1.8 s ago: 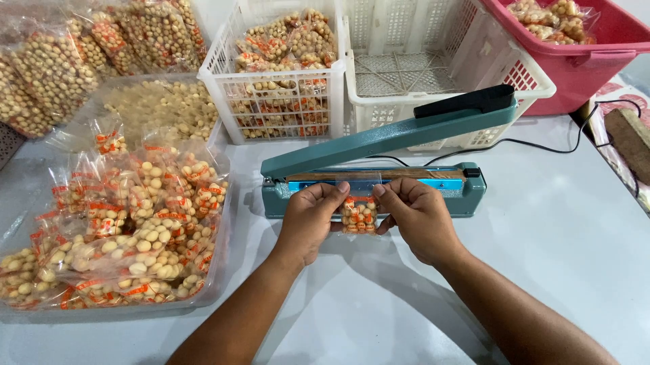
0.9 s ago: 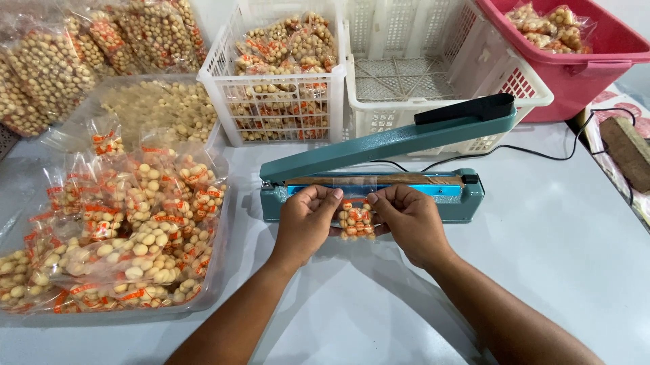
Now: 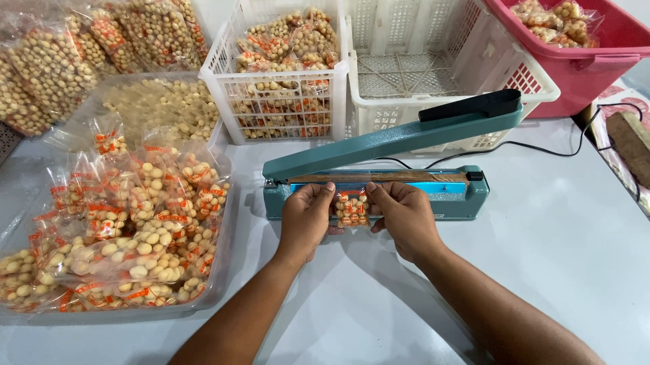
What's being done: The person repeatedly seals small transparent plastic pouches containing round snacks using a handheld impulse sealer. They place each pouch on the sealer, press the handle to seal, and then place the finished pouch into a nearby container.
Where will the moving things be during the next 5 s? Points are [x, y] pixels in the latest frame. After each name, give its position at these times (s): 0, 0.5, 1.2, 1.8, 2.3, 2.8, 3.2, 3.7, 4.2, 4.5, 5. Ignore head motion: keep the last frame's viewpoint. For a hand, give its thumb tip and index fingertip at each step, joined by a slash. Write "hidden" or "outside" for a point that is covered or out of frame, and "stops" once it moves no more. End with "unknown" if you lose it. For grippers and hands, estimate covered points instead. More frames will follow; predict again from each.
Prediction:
teal impulse sealer with hinged arm: [384, 144] [384, 144] [384, 144] [384, 144] [380, 147] [376, 159] [375, 162] [373, 168] stops
left hand: [334, 186]/[335, 193] [356, 205]/[328, 189] [354, 221]/[336, 210] [350, 212]/[330, 208] [350, 208]/[321, 212] [348, 204]/[321, 212] [347, 203]/[321, 211] [346, 203]/[321, 210] [348, 204]/[321, 211] [348, 204]/[321, 209] [360, 213]/[342, 161]
right hand: [369, 185]/[366, 198] [370, 184]/[368, 196] [370, 182]/[369, 193] [421, 166]/[426, 161] [435, 143]/[452, 96] [442, 158]/[454, 120] [439, 163]/[454, 126] [436, 171]/[452, 138] [432, 176]/[451, 142] stops

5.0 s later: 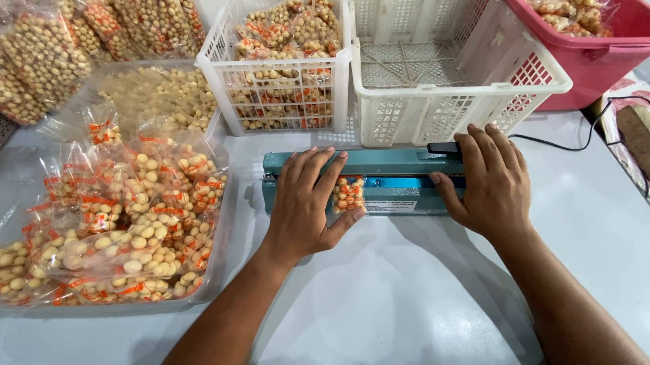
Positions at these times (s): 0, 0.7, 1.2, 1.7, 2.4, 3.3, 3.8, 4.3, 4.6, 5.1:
teal impulse sealer with hinged arm: [376, 163] [376, 163] [377, 163] [378, 160] [377, 160] [383, 148] [389, 136] stops
left hand: [363, 209]/[345, 155] [371, 225]/[346, 156] [372, 222]/[347, 154] [375, 224]/[348, 151] [373, 220]/[348, 153] [357, 215]/[341, 148] [361, 215]/[335, 149] [352, 214]/[340, 192] [342, 208]/[335, 192] [348, 210]/[329, 214]
right hand: [436, 171]/[459, 137] [416, 184]/[453, 135] [418, 183]/[449, 137] [421, 179]/[447, 131] [421, 175]/[449, 136] [428, 154]/[454, 103] [421, 188]/[428, 171] [357, 197]/[351, 208] [346, 186]/[350, 200] [367, 208]/[361, 215]

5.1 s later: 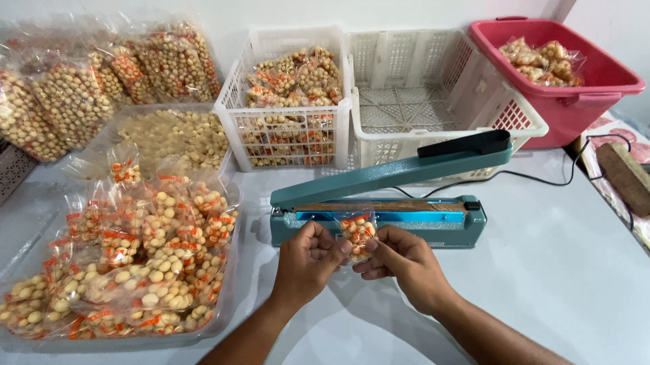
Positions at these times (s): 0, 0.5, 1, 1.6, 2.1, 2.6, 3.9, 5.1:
small clear pouch of round snacks: [359, 234] [361, 243] [361, 249] [362, 247] [361, 243] [353, 236] [508, 100] hidden
left hand: [350, 244]/[333, 248] [357, 254]/[356, 239] [356, 252]/[351, 244] [357, 254]/[354, 241] [364, 265]/[352, 238] [334, 243]/[321, 232] [327, 246]/[324, 233] [147, 244]/[150, 215]
right hand: [367, 242]/[362, 249] [371, 256]/[369, 243] [371, 257]/[366, 254] [371, 254]/[374, 252] [373, 257]/[382, 249] [369, 242]/[370, 234] [519, 94]/[526, 95] [242, 245]/[234, 223]

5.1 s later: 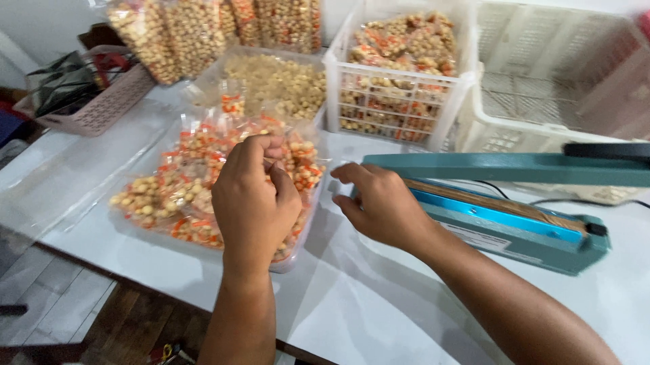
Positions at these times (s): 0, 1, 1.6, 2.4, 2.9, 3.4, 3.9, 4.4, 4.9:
small clear pouch of round snacks: hidden [283, 168] [481, 225] [464, 238] [465, 237] [461, 237] [461, 237] [462, 248] [462, 248]
left hand: [269, 173]/[278, 146] [237, 156]/[204, 114] [499, 237]/[492, 210] [469, 230]/[463, 222] [467, 228]/[462, 225] [465, 226]/[459, 222] [464, 224]/[457, 220] [448, 216]/[450, 227] [467, 235]/[456, 224]
right hand: [336, 200]/[333, 177] [297, 164]/[291, 155] [494, 234]/[493, 218] [475, 235]/[479, 229] [480, 234]/[481, 230] [480, 235]/[481, 229] [485, 234]/[484, 231] [491, 231]/[488, 239] [480, 244]/[481, 237]

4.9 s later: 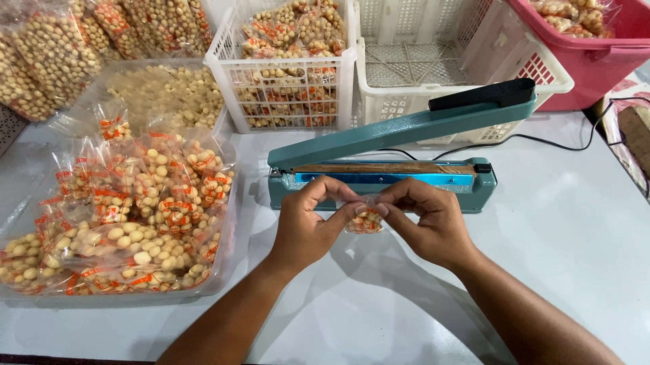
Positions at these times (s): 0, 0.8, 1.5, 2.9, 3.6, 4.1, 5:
small clear pouch of round snacks: [365, 218] [371, 228] [366, 228] [367, 219] [364, 210] [360, 207] [357, 195]
left hand: [363, 205]/[354, 197] [365, 209]/[363, 203] [380, 217]/[369, 207] [358, 192]/[355, 206] [349, 192]/[347, 194] [343, 183]/[344, 190] [351, 188]/[330, 181]
right hand: [380, 210]/[380, 202] [388, 214]/[383, 211] [377, 214]/[378, 214] [378, 199]/[382, 206] [382, 190]/[383, 198] [381, 182]/[376, 196] [378, 180]/[377, 188]

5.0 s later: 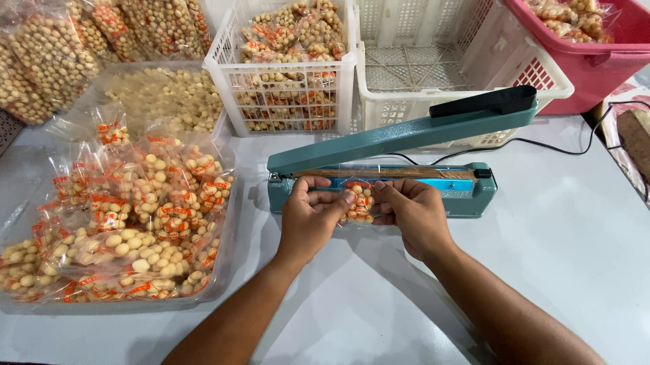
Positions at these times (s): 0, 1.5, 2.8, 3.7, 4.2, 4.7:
teal impulse sealer with hinged arm: [392, 139] [385, 142] [381, 163] stops
left hand: [351, 195]/[330, 186] [347, 189]/[333, 199] [348, 188]/[331, 200] [380, 218]/[352, 159] [381, 225]/[354, 157] [382, 226]/[354, 158]
right hand: [379, 185]/[377, 194] [438, 136]/[460, 83] [435, 175]/[456, 131] [424, 180]/[452, 131] [420, 181]/[446, 137] [422, 179]/[447, 139]

